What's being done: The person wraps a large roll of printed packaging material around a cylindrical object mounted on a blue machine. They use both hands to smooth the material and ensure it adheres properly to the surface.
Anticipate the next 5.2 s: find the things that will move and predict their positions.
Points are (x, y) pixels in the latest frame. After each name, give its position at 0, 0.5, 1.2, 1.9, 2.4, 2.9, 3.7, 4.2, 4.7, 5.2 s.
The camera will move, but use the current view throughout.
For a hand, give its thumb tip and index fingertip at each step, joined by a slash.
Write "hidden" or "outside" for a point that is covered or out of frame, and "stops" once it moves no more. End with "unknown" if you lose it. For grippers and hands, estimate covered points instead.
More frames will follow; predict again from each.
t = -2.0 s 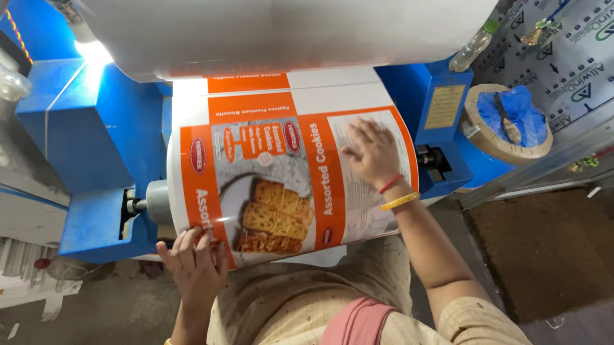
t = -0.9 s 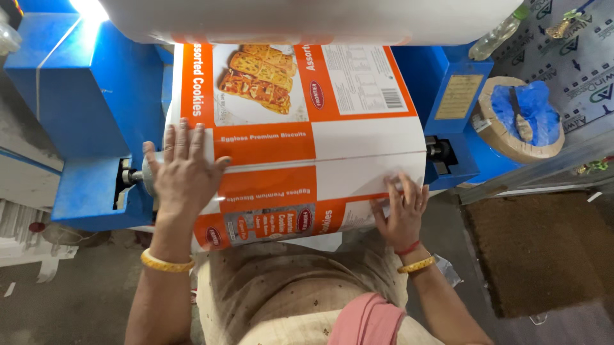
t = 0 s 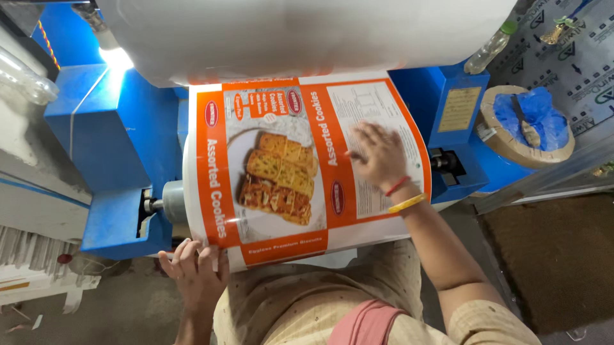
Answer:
roll of orange and white printed cookie packaging: (305, 174) (300, 182) (297, 179) (303, 178) (300, 177) (299, 187) (306, 182) (304, 179) (300, 179) (297, 179)
left hand: (224, 250)/(212, 249) (305, 235)/(295, 211) (246, 208)/(217, 178) (239, 247)/(214, 223) (269, 225)/(245, 198) (332, 214)/(318, 173) (245, 239)/(213, 208) (240, 235)/(204, 207) (327, 238)/(316, 201) (280, 195)/(262, 161)
right hand: (348, 153)/(354, 128) (379, 187)/(390, 162) (387, 224)/(400, 201) (308, 208)/(309, 170) (376, 193)/(389, 166) (378, 241)/(390, 217) (316, 206)/(323, 165) (349, 180)/(361, 147) (371, 207)/(383, 182) (380, 238)/(383, 225)

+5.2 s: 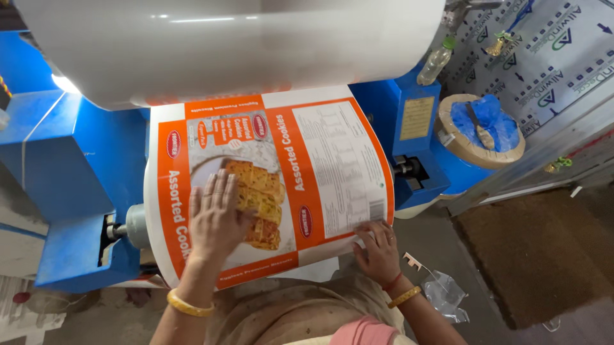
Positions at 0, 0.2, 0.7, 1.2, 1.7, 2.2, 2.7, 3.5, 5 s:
left hand: (252, 207)/(232, 173) (215, 208)/(187, 181) (213, 250)/(199, 241) (216, 252)/(205, 249) (309, 243)/(307, 212) (221, 196)/(192, 168) (216, 250)/(191, 227) (270, 240)/(252, 210) (214, 264)/(195, 249)
right hand: (355, 244)/(357, 230) (351, 236)/(353, 221) (272, 222)/(267, 186) (302, 176)/(306, 150) (320, 193)/(327, 163) (333, 243)/(340, 215) (301, 213)/(301, 181) (303, 184)/(306, 155) (281, 235)/(280, 202)

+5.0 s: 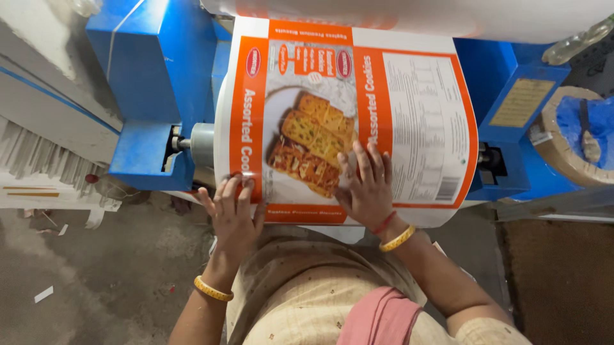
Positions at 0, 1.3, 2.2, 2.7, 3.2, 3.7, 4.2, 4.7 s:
roll of orange and white printed cookie packaging: (343, 134) (353, 148) (344, 142) (344, 147) (343, 142) (343, 145) (336, 146) (341, 145)
left hand: (263, 198)/(249, 180) (274, 173)/(255, 142) (362, 204)/(363, 168) (288, 140)/(266, 108) (272, 190)/(255, 162) (282, 181)/(262, 153) (357, 197)/(359, 154) (264, 163)/(241, 127)
right hand: (335, 187)/(342, 154) (373, 172)/(386, 130) (392, 196)/(416, 165) (399, 224)/(409, 203) (382, 154)/(390, 122) (380, 142)/(392, 113) (377, 193)/(395, 164) (379, 215)/(387, 198)

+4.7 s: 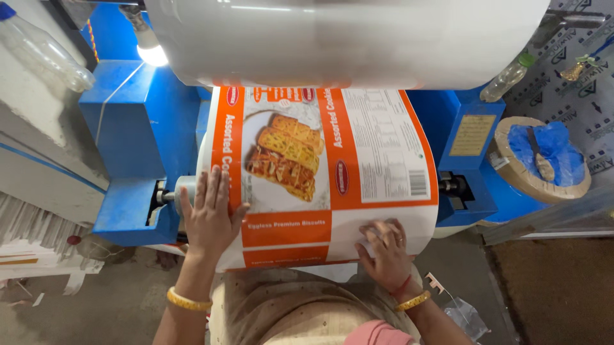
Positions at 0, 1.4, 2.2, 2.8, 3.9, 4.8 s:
left hand: (247, 204)/(225, 173) (356, 236)/(357, 201) (248, 221)/(221, 191) (240, 230)/(229, 215) (246, 184)/(221, 155) (288, 227)/(268, 194)
right hand: (358, 245)/(363, 228) (379, 223)/(395, 200) (320, 226)/(321, 196) (395, 189)/(411, 165) (384, 221)/(399, 195) (387, 190)/(406, 162)

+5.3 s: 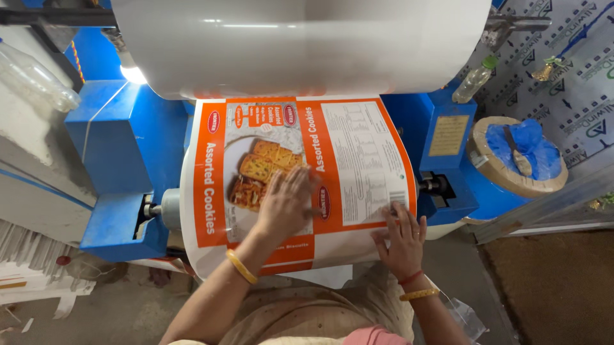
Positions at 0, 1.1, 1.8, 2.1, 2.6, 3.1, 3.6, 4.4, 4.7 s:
left hand: (322, 211)/(315, 172) (228, 239)/(213, 222) (304, 227)/(291, 193) (338, 229)/(334, 187) (234, 206)/(209, 176) (229, 237)/(220, 225) (263, 231)/(252, 207) (253, 186)/(224, 158) (226, 219)/(200, 194)
right hand: (375, 233)/(385, 209) (307, 187)/(313, 153) (373, 191)/(391, 165) (378, 217)/(395, 196) (376, 223)/(386, 203) (304, 204)/(309, 173) (358, 165)/(369, 146) (372, 226)/(386, 206) (332, 224)/(343, 193)

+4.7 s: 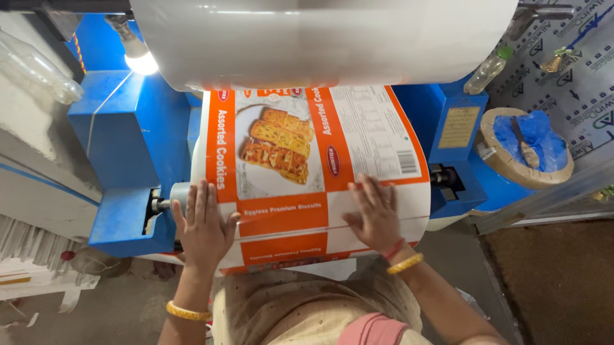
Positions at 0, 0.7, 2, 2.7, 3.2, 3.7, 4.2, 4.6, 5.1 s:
left hand: (237, 211)/(210, 186) (231, 231)/(222, 217) (241, 188)/(216, 160) (231, 228)/(223, 212) (331, 249)/(331, 225) (270, 178)/(249, 147) (239, 223)/(218, 202) (234, 233)/(222, 222) (310, 238)/(306, 214)
right hand: (342, 215)/(353, 183) (360, 153)/(370, 130) (374, 213)/(390, 184) (311, 217)/(314, 185) (387, 195)/(402, 171) (392, 207)/(412, 183) (336, 203)/(346, 172) (295, 214)/(298, 178) (366, 190)/(378, 163)

